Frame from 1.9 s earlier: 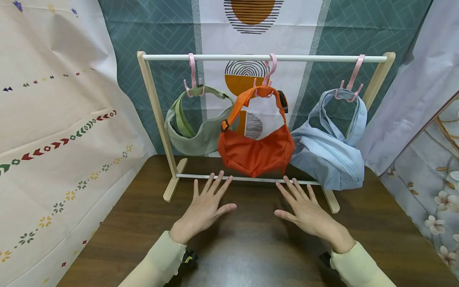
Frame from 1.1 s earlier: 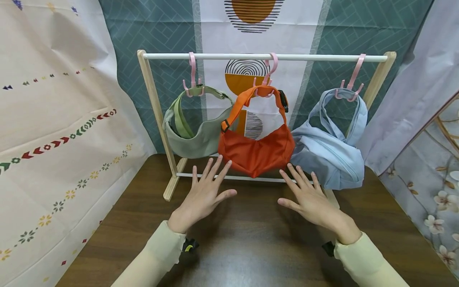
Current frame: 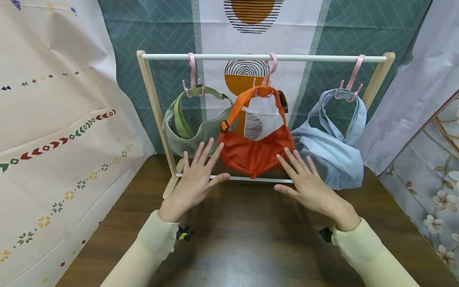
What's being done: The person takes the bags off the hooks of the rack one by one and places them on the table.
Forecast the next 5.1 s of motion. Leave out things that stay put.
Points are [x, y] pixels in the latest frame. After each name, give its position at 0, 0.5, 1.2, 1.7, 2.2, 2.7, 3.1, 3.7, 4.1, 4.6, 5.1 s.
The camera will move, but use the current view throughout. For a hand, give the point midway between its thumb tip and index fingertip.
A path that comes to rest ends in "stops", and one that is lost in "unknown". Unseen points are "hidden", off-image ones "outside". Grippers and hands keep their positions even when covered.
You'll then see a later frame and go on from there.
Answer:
left hand: [224, 160] [221, 151] [217, 144] [213, 137] [210, 128] [207, 119] [203, 104] [193, 82] [190, 77] [189, 64] [191, 60]

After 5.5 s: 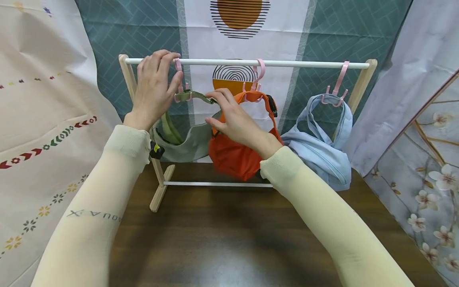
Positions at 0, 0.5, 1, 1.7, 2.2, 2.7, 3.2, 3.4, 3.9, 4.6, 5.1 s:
sage green shoulder bag: [185, 146] [185, 146] [185, 146] [187, 144] [189, 138] [187, 150] [188, 153] [189, 159] [193, 168] [185, 169] [176, 171]
left hand: [177, 62] [178, 63] [178, 63] [177, 63] [177, 63] [177, 63] [170, 63] [168, 96] [173, 135] [153, 139] [136, 128]
right hand: [203, 107] [199, 101] [195, 98] [198, 95] [190, 82] [183, 86] [185, 96] [184, 102] [186, 113] [203, 119] [201, 128]

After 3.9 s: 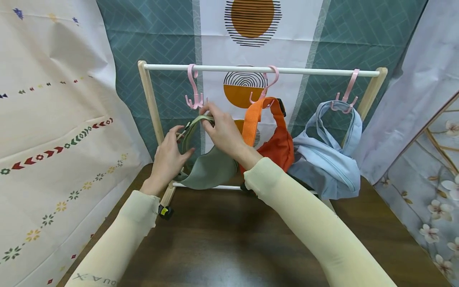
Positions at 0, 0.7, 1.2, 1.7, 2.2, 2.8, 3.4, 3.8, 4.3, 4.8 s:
sage green shoulder bag: [205, 169] [200, 169] [194, 170] [184, 178] [177, 188] [174, 203] [171, 211] [170, 213] [170, 215] [181, 217]
left hand: [185, 137] [167, 140] [152, 129] [139, 129] [139, 140] [146, 165] [147, 178] [146, 181] [146, 184] [153, 170]
right hand: [199, 116] [215, 122] [213, 131] [204, 143] [203, 163] [202, 181] [200, 192] stops

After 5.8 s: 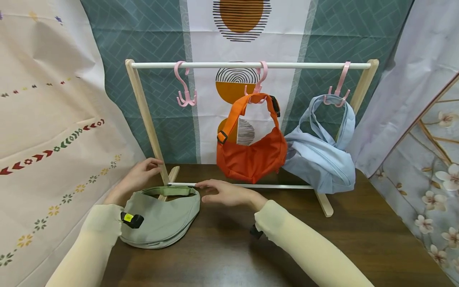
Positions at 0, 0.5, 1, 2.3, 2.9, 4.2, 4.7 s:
left hand: [160, 165] [177, 159] [191, 151] [209, 139] [215, 124] [233, 110] [240, 105]
right hand: [197, 193] [214, 173] [241, 159] [276, 123] [273, 89] [251, 71] [251, 69]

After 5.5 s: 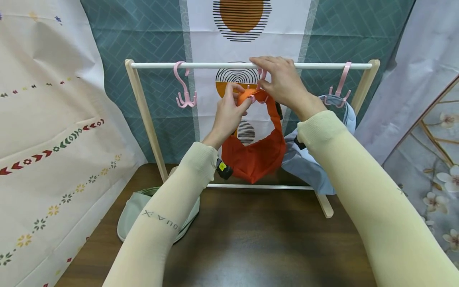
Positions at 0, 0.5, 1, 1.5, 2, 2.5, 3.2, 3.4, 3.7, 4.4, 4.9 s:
orange waist bag: [254, 159] [255, 158] [252, 163] [246, 168] [240, 174] [238, 175] [231, 182] [232, 181] [239, 177] [253, 170] [258, 166]
left hand: [246, 94] [253, 86] [255, 87] [251, 95] [243, 102] [241, 106] [231, 109] [218, 114] [205, 133] [226, 170] [225, 179]
right hand: [252, 69] [253, 68] [253, 68] [253, 69] [266, 80] [275, 120] [253, 164] [257, 160] [265, 143] [255, 131] [264, 122]

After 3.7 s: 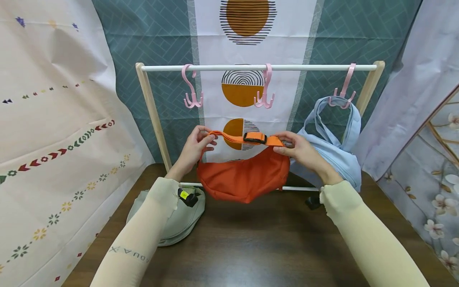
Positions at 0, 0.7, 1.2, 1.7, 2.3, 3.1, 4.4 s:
orange waist bag: [244, 177] [258, 170] [262, 166] [257, 167] [251, 184] [252, 193] [250, 205]
left hand: [211, 134] [231, 170] [230, 179] [211, 164] [200, 162] [203, 169] [207, 180]
right hand: [269, 143] [260, 131] [269, 123] [286, 128] [294, 159] [291, 172] [284, 186]

